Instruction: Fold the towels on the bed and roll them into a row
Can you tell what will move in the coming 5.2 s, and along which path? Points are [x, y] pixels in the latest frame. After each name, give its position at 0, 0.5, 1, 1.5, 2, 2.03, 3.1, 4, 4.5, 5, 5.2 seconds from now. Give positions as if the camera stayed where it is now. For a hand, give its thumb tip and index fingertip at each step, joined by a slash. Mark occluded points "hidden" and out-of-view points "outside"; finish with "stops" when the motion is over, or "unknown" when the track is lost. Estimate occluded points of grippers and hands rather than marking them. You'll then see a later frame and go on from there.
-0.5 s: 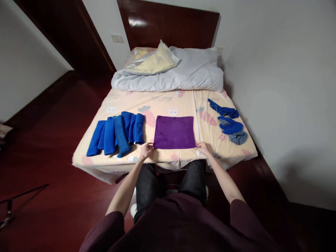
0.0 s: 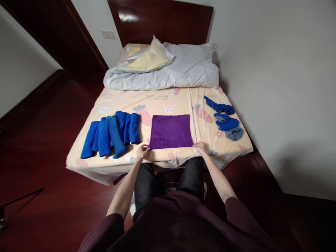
purple towel: [171, 132] [169, 140] stops
left hand: [150, 148]/[148, 147] [146, 158]/[144, 157] [148, 146]/[146, 145] [152, 124]/[150, 122] [152, 118]/[151, 118] [153, 118]/[151, 118] [150, 157]/[151, 153] [148, 154]/[146, 152] [148, 155]/[146, 153] [149, 159]/[147, 152] [148, 161]/[150, 154]
right hand: [191, 145]/[195, 145] [190, 155]/[194, 155] [187, 134]/[189, 133] [185, 124]/[185, 125] [188, 122]/[188, 123] [189, 122]/[188, 123] [190, 150]/[190, 148] [187, 151]/[189, 151] [190, 152]/[192, 153] [188, 158]/[190, 152] [189, 159]/[189, 153]

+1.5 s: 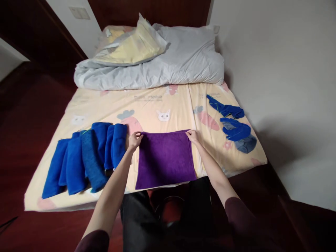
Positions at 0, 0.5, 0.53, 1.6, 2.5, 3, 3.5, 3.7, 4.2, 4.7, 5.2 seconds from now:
left hand: [143, 136]/[141, 133] [143, 128]/[141, 128] [144, 128]/[142, 128] [143, 185]/[143, 177] [140, 180]/[138, 174] [140, 180]/[137, 175] [142, 186]/[138, 175] [140, 189]/[142, 179] [140, 182]/[141, 180] [140, 178]/[139, 176] [140, 178]/[140, 179]
right hand: [185, 133]/[186, 134] [189, 130]/[189, 132] [190, 130]/[189, 131] [192, 168]/[192, 166] [189, 171]/[192, 170] [193, 172]/[195, 173] [191, 180]/[194, 171] [192, 181]/[192, 174] [195, 175]/[191, 172] [192, 167]/[193, 165] [194, 167]/[195, 169]

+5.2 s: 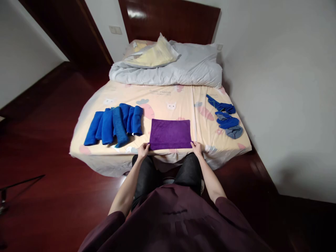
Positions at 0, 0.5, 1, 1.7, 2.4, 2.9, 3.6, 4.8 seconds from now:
left hand: [150, 144]/[149, 146] [150, 144]/[149, 146] [149, 144]/[149, 145] [158, 151]/[160, 145] [153, 146]/[158, 143] [152, 141]/[153, 141] [151, 141]/[151, 143] [150, 143]/[149, 144]
right hand: [191, 142]/[192, 145] [191, 142]/[191, 144] [190, 143]/[190, 144] [185, 148]/[183, 144] [188, 144]/[184, 142] [189, 142]/[187, 140] [188, 141]/[190, 144] [189, 143]/[191, 146]

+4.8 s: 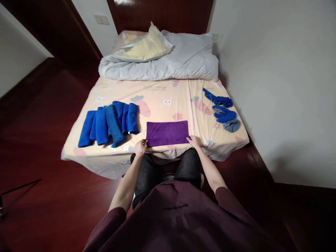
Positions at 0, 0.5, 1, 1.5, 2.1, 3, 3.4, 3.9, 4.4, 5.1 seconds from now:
left hand: [147, 140]/[147, 142] [151, 143]/[152, 138] [152, 144]/[156, 138] [150, 144]/[155, 140] [150, 142]/[149, 141] [148, 140]/[147, 141] [148, 140]/[146, 140] [148, 141]/[146, 137] [154, 146]/[157, 138] [150, 146]/[154, 142]
right hand: [187, 138]/[189, 141] [187, 141]/[184, 136] [187, 141]/[182, 136] [188, 140]/[183, 138] [187, 139]/[187, 137] [187, 138]/[189, 141] [187, 138]/[188, 140] [188, 138]/[189, 135] [185, 143]/[182, 137] [188, 143]/[184, 139]

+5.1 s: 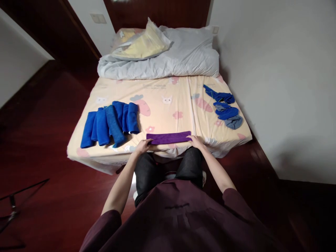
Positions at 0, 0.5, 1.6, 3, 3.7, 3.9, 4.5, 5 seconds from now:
purple towel: [169, 138] [168, 138] [168, 138] [168, 137] [170, 125] [162, 118] [127, 119] [125, 120]
left hand: [151, 145]/[154, 141] [150, 139]/[148, 139] [148, 137]/[147, 139] unknown
right hand: [189, 141]/[185, 138] [188, 136]/[189, 136] [189, 135]/[189, 138] [183, 143]/[182, 136] [157, 122]/[159, 118] [150, 112]/[154, 109] [98, 114]/[108, 108] [98, 117]/[107, 110]

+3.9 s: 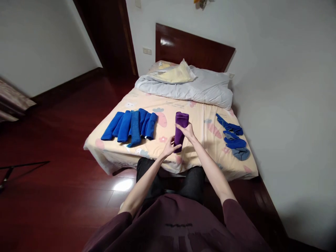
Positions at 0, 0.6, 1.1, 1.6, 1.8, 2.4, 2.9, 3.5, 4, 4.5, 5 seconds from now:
purple towel: [180, 132] [150, 125] [148, 126] [149, 126] [149, 126] [148, 125] [149, 127] stops
blue towel: [235, 141] [235, 141] [235, 141] [235, 141] [235, 141] [235, 141] [235, 141] [235, 141] [235, 141] [235, 136] [266, 118]
left hand: [180, 144]/[177, 135] [157, 141]/[149, 136] [153, 141]/[147, 136] [153, 141]/[148, 136] [153, 141]/[148, 136] [152, 140]/[141, 134] [154, 150]/[156, 143] [169, 174]/[173, 171] [169, 185]/[170, 187] [169, 185]/[170, 187] [172, 182]/[172, 183]
right hand: [175, 125]/[178, 123] [139, 116]/[144, 114] [135, 118]/[141, 115] [137, 119]/[143, 115] [137, 119]/[143, 115] [138, 122]/[148, 112] [159, 163]/[164, 153] [203, 162]/[205, 159] [229, 146]/[229, 145] [251, 133]/[249, 132] [299, 101]/[300, 99]

